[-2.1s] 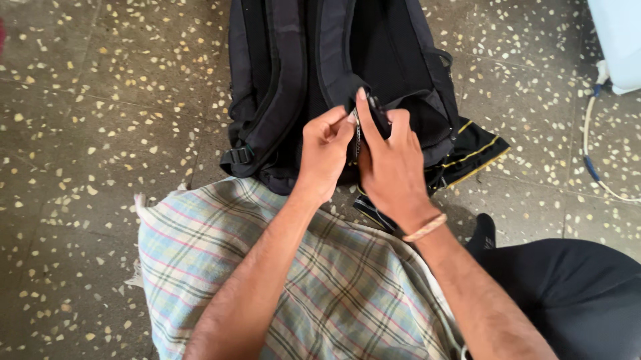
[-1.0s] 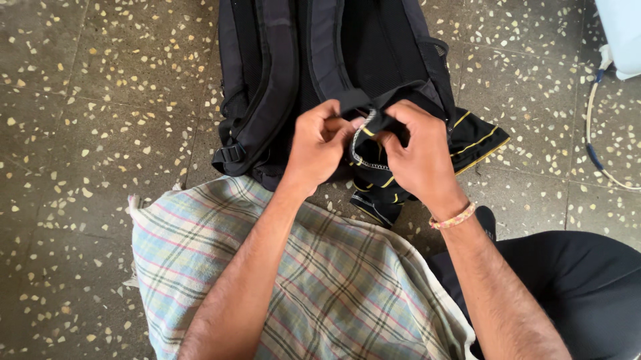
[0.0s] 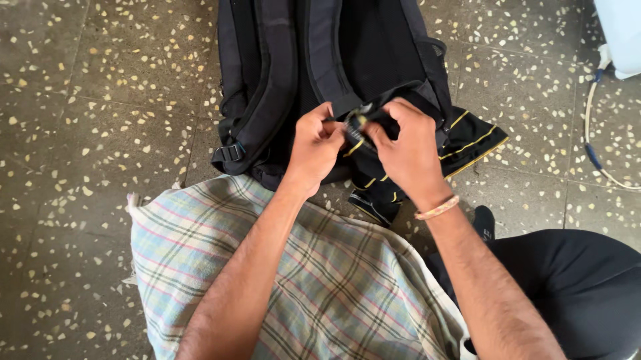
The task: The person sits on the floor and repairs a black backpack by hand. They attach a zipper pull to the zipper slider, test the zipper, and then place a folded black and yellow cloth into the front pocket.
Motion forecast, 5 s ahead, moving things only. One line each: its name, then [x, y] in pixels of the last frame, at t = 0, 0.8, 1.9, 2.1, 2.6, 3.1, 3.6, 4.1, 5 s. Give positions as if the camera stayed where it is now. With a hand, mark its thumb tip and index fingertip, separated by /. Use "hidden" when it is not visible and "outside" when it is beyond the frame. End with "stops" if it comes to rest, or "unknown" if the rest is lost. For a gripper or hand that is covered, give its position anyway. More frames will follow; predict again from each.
black backpack: [330, 78] [328, 77] [326, 77] [327, 79] [327, 82] [325, 83] [327, 85] [334, 85] [418, 57]
black cloth with yellow stripes: [413, 160] [410, 158] [409, 159] [410, 161] [410, 162] [408, 163] [409, 164] [444, 160] [512, 196]
left hand: [346, 128]/[353, 121] [354, 124]/[348, 129] [350, 126]/[350, 125] [348, 126]/[346, 127] [348, 125]/[346, 127] [347, 129]/[348, 128] [352, 126]/[352, 126] [287, 106]/[241, 83] [481, 40]/[451, 50]
right hand: [367, 125]/[379, 121] [376, 116]/[380, 115] [375, 124]/[377, 122] [365, 133]/[372, 126] [363, 135]/[370, 125] [364, 133]/[370, 123] [369, 132]/[371, 124] [524, 119]/[534, 114] [377, 209]/[377, 167]

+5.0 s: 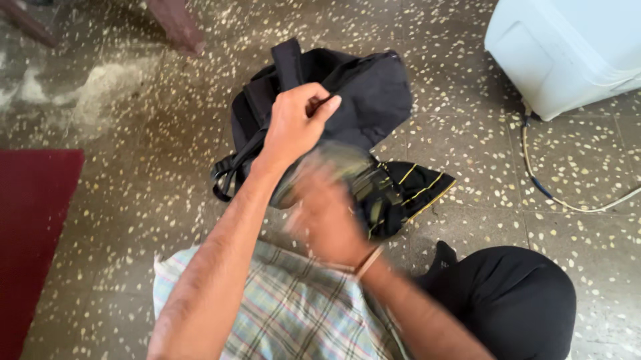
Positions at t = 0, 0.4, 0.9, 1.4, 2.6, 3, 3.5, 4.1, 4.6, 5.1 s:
black backpack: [320, 115] [318, 127] [323, 130] [305, 130] [349, 108] [330, 111] [298, 118] [298, 127] [295, 145] [275, 149]
black cloth with yellow stripes: [381, 195] [389, 190] [380, 200] [398, 189] [405, 190] [394, 203] [381, 195] [390, 171] [392, 185] [393, 206]
left hand: [338, 102]/[326, 109] [337, 124]/[330, 127] [324, 128]/[320, 133] [257, 110]/[260, 130] [292, 101]/[275, 125] [318, 70]/[261, 50] [242, 56]/[241, 86] [237, 92]/[244, 93] [248, 145]/[226, 107] [312, 104]/[279, 29]
right hand: [286, 212]/[283, 185] [356, 153]/[373, 130] [284, 234]/[300, 208] [374, 148]/[334, 152] [304, 203]/[310, 157] [274, 194]/[283, 134] [271, 220]/[261, 181] [342, 99]/[343, 86] [420, 66]/[414, 29] [355, 118]/[364, 66]

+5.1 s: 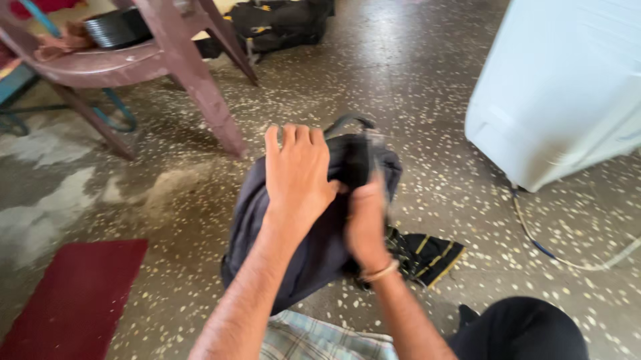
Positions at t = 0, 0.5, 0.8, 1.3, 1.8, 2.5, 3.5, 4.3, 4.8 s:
black backpack: [309, 215] [310, 219] [297, 213] [306, 194] [308, 198] [304, 193] [301, 199] [288, 199] [291, 204]
black cloth with yellow stripes: [401, 250] [386, 253] [386, 247] [363, 244] [357, 236] [392, 239] [373, 242] [382, 254] [385, 254]
left hand: [334, 181]/[310, 138] [322, 165]/[312, 150] [327, 162]/[295, 148] [292, 149]/[278, 141] [279, 159]/[265, 160] [281, 159]/[277, 160] [276, 159]/[276, 160] [274, 158]/[240, 161] [259, 160]/[236, 163]
right hand: [364, 189]/[367, 154] [322, 209]/[338, 167] [333, 203]/[349, 157] [269, 232]/[284, 187] [271, 207]/[285, 175] [318, 211]/[324, 194] [308, 199]/[317, 176] [339, 211]/[334, 214] [315, 305]/[316, 285]

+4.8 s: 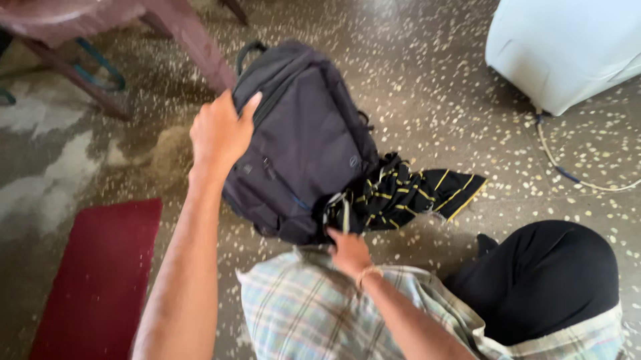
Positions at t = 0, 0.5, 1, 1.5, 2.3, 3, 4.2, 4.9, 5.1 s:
black backpack: [298, 145] [289, 148] [271, 147] [265, 155] [249, 162] [223, 178] [236, 171] [223, 169] [232, 159]
black cloth with yellow stripes: [399, 195] [395, 198] [362, 211] [364, 209] [344, 214] [324, 230] [319, 216] [326, 225] [333, 221]
left hand: [258, 98]/[234, 105] [233, 170]/[204, 159] [232, 185]/[230, 180] [228, 186]/[225, 178] [246, 185]/[246, 172] [248, 204]/[243, 195] [246, 194]/[246, 189] [233, 201]/[212, 203] [238, 170]/[198, 163]
right hand: [331, 250]/[330, 231] [320, 188]/[321, 188] [261, 180]/[256, 172] [259, 173]/[259, 172] [257, 178]/[261, 184] [272, 181]/[268, 186] [321, 180]/[315, 174] [262, 179]/[253, 152] [265, 184]/[253, 159]

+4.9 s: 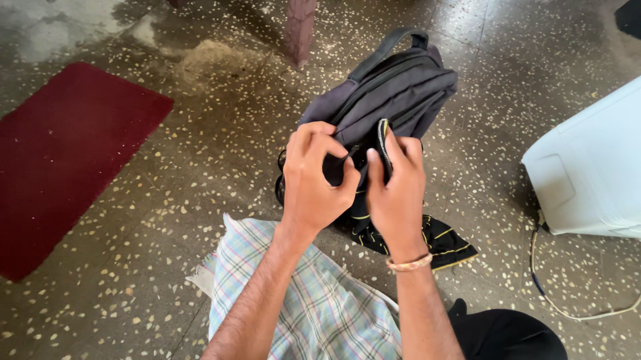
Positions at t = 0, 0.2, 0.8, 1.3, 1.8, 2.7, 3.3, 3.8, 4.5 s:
black backpack: [366, 128] [374, 124] [379, 127] [384, 130] [392, 130] [387, 133] [389, 134] [393, 127] [398, 136]
black cloth with yellow stripes: [409, 228] [417, 228] [430, 222] [426, 220] [433, 221] [418, 228] [431, 227] [436, 223] [444, 228]
left hand: [348, 159]/[336, 150] [372, 136]/[342, 108] [365, 116]/[349, 133] [357, 112]/[343, 130] [358, 118]/[347, 132] [355, 115]/[344, 125] [358, 115]/[341, 133] [355, 115]/[343, 133] [353, 121]/[346, 135]
right hand: [373, 156]/[383, 129] [371, 162]/[376, 134] [373, 168]/[382, 133] [364, 179]/[368, 140] [366, 176]/[373, 129] [403, 170]/[411, 169] [364, 171]/[375, 150] [371, 157]/[388, 131] [369, 168]/[422, 132]

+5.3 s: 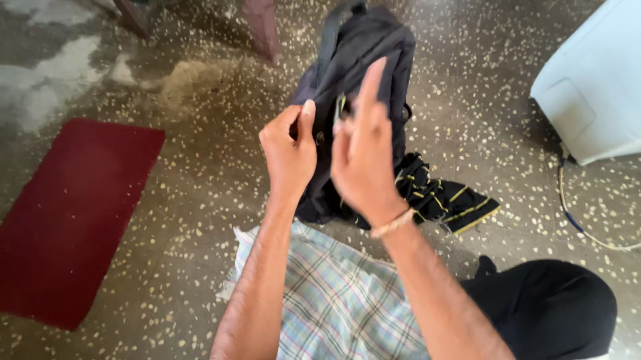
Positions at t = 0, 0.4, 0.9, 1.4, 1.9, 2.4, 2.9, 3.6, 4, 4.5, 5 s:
black backpack: [351, 112] [359, 111] [359, 118] [358, 122] [356, 121] [357, 116] [364, 118] [365, 114] [365, 117] [363, 122] [370, 120]
black cloth with yellow stripes: [426, 192] [425, 196] [432, 197] [444, 199] [434, 200] [441, 191] [448, 194] [452, 189] [447, 192] [442, 194] [464, 183]
left hand: [305, 104]/[302, 123] [348, 97]/[319, 71] [357, 64]/[335, 75] [350, 65]/[326, 88] [346, 64]/[323, 88] [344, 62]/[325, 87] [347, 70]/[324, 95] [347, 70]/[326, 96] [353, 73]/[328, 98] [392, 72]/[371, 52] [385, 42]/[361, 57]
right hand: [337, 128]/[381, 66] [375, 129]/[387, 101] [386, 131]/[420, 95] [344, 130]/[408, 84] [345, 124]/[403, 86] [333, 122]/[395, 80] [335, 135]/[401, 89] [343, 113]/[415, 73] [350, 116]/[410, 83] [412, 113]/[422, 100] [364, 120]/[429, 84]

